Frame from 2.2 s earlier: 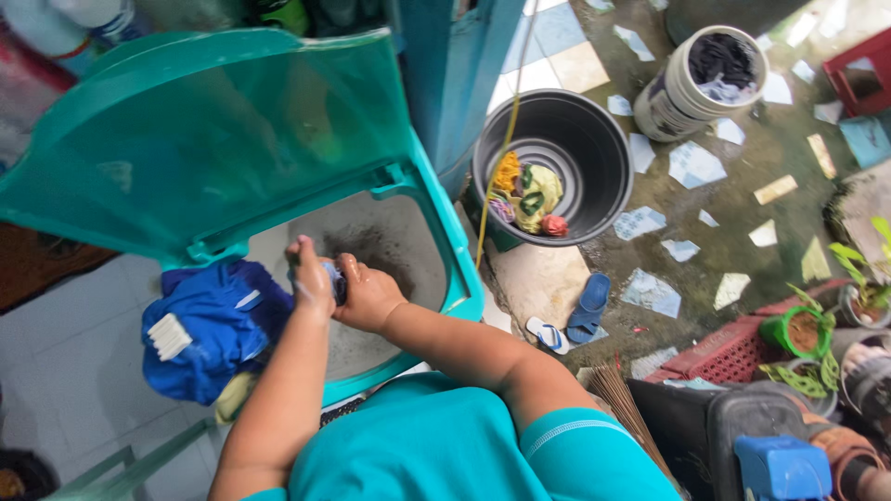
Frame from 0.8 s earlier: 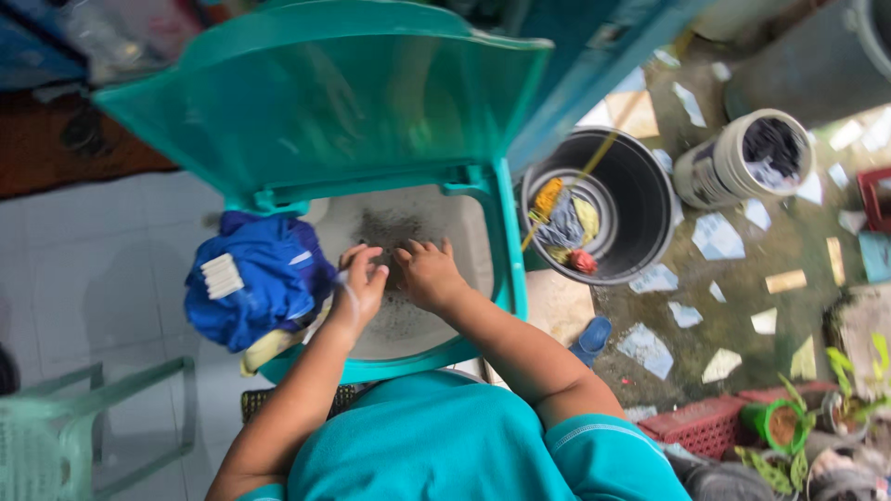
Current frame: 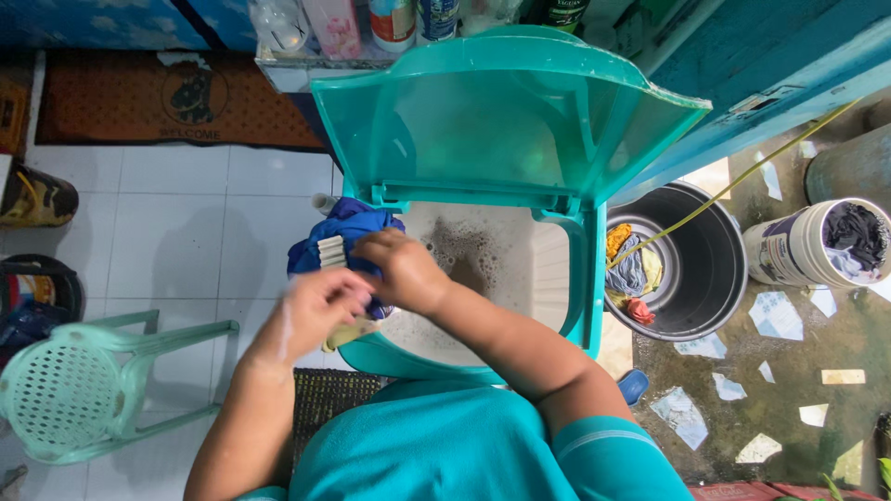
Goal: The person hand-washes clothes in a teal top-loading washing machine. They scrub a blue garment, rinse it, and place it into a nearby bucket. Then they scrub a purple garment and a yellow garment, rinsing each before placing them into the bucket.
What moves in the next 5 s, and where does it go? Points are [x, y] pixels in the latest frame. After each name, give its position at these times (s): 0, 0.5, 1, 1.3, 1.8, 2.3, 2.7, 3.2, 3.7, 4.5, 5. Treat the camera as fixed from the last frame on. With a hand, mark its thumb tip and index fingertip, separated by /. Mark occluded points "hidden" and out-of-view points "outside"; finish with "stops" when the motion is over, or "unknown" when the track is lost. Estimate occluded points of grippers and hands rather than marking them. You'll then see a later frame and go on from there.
blue garment: [341, 239] [339, 263] [346, 260] [366, 259] [452, 282] [455, 277] [415, 251] [395, 264] [412, 245] [432, 274] [406, 274]
white ridged soap bar: [331, 252] [340, 236] [413, 240] [435, 241] [478, 244] [529, 247] hidden hidden hidden hidden hidden
left hand: [360, 295]/[367, 291] [318, 237]/[314, 235] [312, 226]/[322, 223] [326, 242]/[332, 228] [416, 298]/[412, 254] [455, 244]/[465, 233] [385, 241]/[398, 224] [356, 246]/[389, 222] [396, 288]/[395, 233] [335, 271]/[376, 256] [371, 264]/[417, 237]
right hand: [357, 277]/[359, 255] [344, 249]/[338, 224] [431, 232]/[422, 222] [421, 265]/[419, 261] [521, 256]/[526, 243] [502, 255]/[498, 218] [477, 260]/[474, 258] [456, 272]/[449, 258] [508, 244]/[506, 238] [528, 240]/[523, 226] [523, 229]/[524, 228]

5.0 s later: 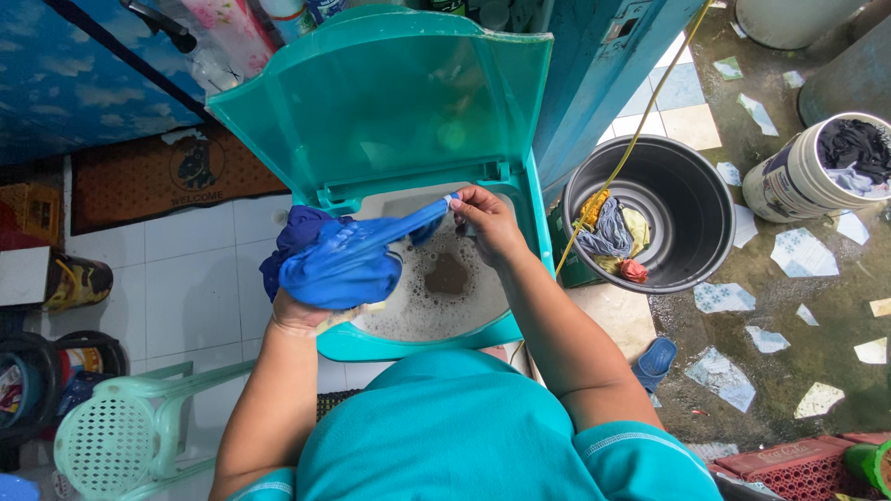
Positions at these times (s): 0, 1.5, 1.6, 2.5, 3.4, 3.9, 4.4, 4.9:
blue garment: [351, 262] [390, 262] [395, 277] [382, 286] [473, 262] [449, 265] [441, 284] [432, 274]
left hand: [301, 250]/[348, 224] [384, 254]/[404, 244] [393, 268]/[405, 271] [354, 302]/[364, 270] [429, 261]/[440, 265] [414, 252]/[427, 256] [412, 255]/[424, 257] [408, 263]/[421, 262]
right hand: [455, 203]/[457, 202] [398, 243]/[396, 225] [404, 228]/[399, 217] [404, 251]/[398, 250] [425, 235]/[446, 253] [404, 278]/[420, 277] [420, 219]/[434, 226] [419, 236]/[427, 239]

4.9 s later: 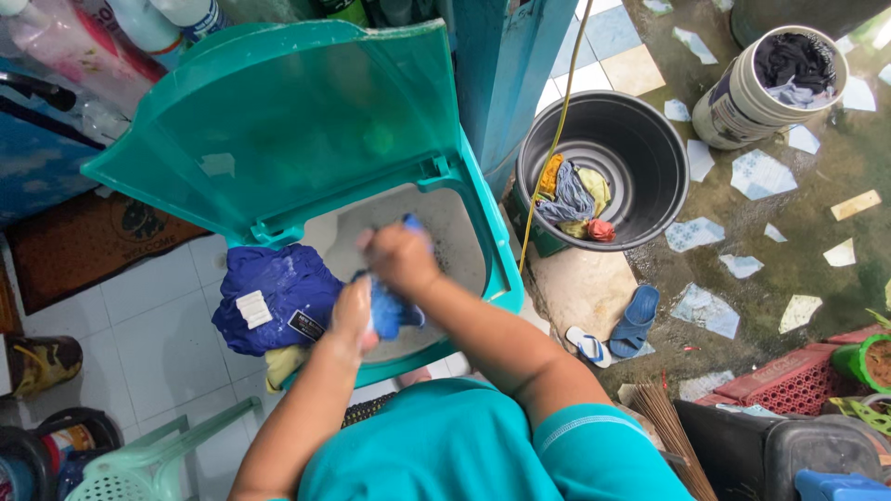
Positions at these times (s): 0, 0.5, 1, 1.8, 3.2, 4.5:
blue garment: [393, 292] [405, 280] [394, 290] [373, 294] [404, 292] [397, 307]
left hand: [369, 284]/[384, 280] [359, 269]/[375, 263] [365, 273]/[381, 272] [318, 261]/[339, 263] [363, 283]/[372, 285] [360, 255]/[377, 268]
right hand: [365, 260]/[374, 261] [343, 255]/[363, 260] [358, 222]/[382, 229] [372, 250]/[395, 246] [354, 257]/[365, 261] [358, 277]/[366, 269]

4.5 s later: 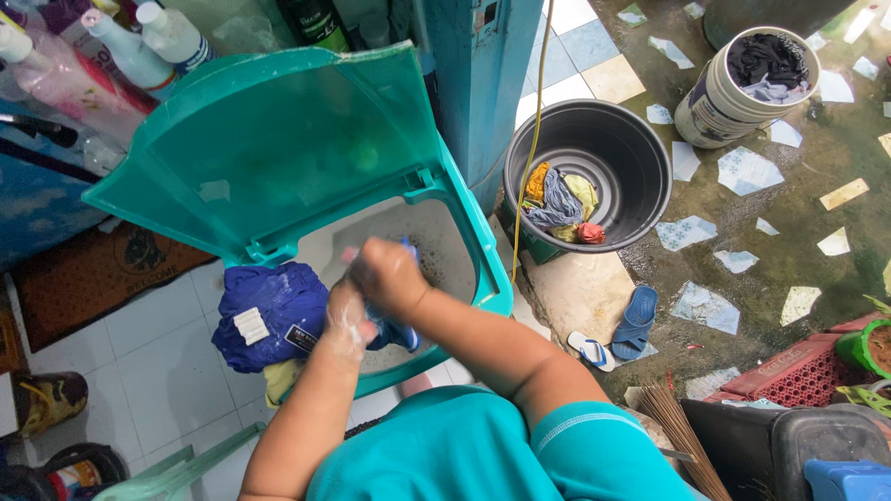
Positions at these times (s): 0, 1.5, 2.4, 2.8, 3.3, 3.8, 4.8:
blue garment: [395, 313] [360, 298] [401, 301] [408, 286] [367, 305] [389, 305] [372, 285]
left hand: [357, 265]/[374, 277] [351, 341]/[326, 279] [374, 273]/[377, 266] [364, 265]/[377, 261] [320, 263]/[346, 257] [357, 272]/[376, 267] [350, 274]/[359, 257]
right hand: [355, 285]/[362, 277] [397, 244]/[408, 255] [354, 273]/[367, 272] [348, 274]/[359, 269] [347, 262]/[358, 259] [348, 264]/[355, 257] [381, 214]/[388, 216]

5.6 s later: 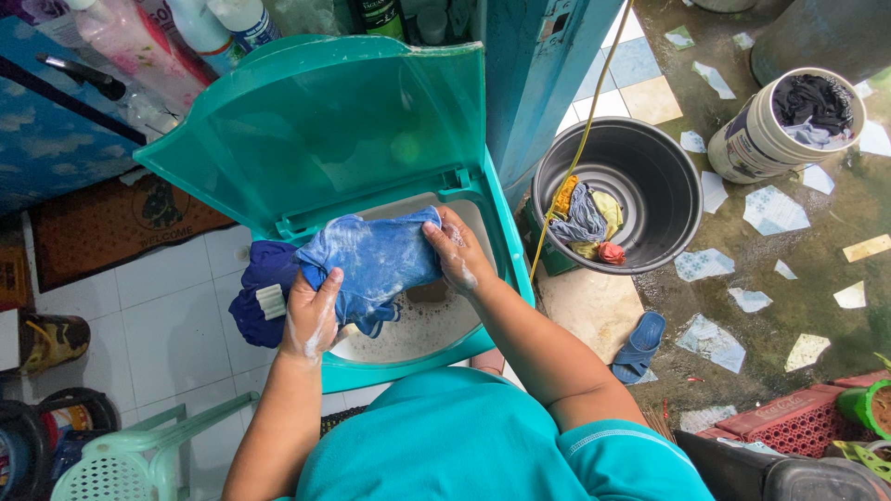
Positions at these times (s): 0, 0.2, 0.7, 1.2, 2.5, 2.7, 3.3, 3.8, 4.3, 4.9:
blue garment: [370, 262] [370, 261] [414, 288] [391, 269] [411, 307] [405, 279] [411, 282] [407, 269] [391, 312] [394, 286]
left hand: [340, 270]/[337, 243] [332, 270]/[328, 240] [369, 259]/[389, 258] [350, 255]/[373, 253] [391, 274]/[398, 266] [379, 265]/[394, 260] [377, 265]/[388, 276] [375, 251]/[396, 264] [368, 262]/[386, 271] [366, 260]/[384, 266]
right hand: [427, 225]/[419, 222] [432, 222]/[422, 216] [363, 274]/[375, 273] [427, 204]/[434, 224] [372, 251]/[389, 249] [371, 251]/[389, 248] [375, 262]/[376, 252] [372, 271]/[382, 267] [375, 286]/[382, 280] [407, 227]/[416, 238]

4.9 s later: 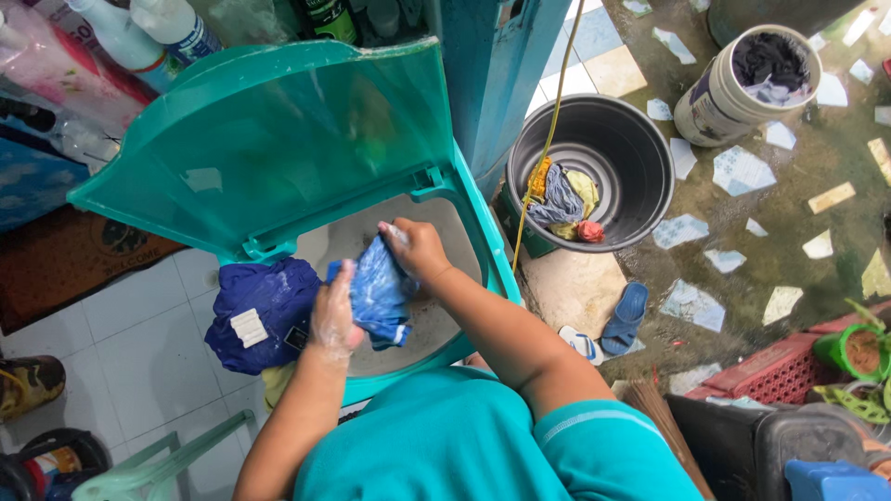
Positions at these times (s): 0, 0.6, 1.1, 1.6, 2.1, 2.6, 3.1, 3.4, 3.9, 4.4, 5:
blue garment: [376, 289] [356, 269] [357, 275] [344, 269] [350, 277] [378, 291] [359, 289] [382, 309] [388, 249] [385, 271] [415, 252]
left hand: [343, 266]/[363, 269] [326, 299]/[318, 266] [325, 298]/[321, 278] [326, 300]/[315, 262] [321, 284]/[314, 260] [338, 272]/[358, 280] [373, 305]/[376, 300] [357, 292]/[352, 277] [346, 313]/[340, 294] [344, 326]/[341, 306] [347, 331]/[343, 309]
right hand: [382, 227]/[393, 238] [426, 221]/[424, 213] [425, 241]/[416, 217] [405, 242]/[397, 236] [395, 245]/[386, 240] [399, 227]/[416, 231] [386, 307]/[348, 274] [372, 295]/[376, 280] [392, 271]/[392, 269] [378, 264]/[385, 242] [406, 299]/[405, 274]

